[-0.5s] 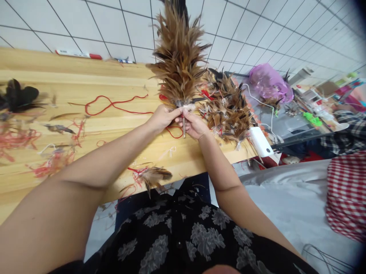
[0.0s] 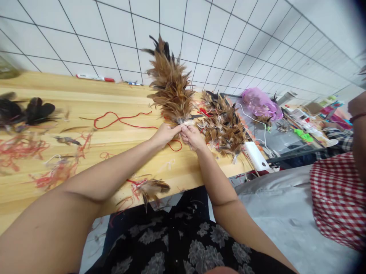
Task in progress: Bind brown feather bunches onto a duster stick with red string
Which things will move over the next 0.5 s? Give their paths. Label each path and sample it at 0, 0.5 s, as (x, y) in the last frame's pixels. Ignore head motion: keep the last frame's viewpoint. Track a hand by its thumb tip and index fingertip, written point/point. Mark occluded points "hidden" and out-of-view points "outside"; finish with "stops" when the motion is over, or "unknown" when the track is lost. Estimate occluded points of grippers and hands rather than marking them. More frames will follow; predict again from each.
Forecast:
brown feather duster: (172, 88) (187, 86)
right hand: (176, 122)/(184, 130) (190, 123)/(190, 125)

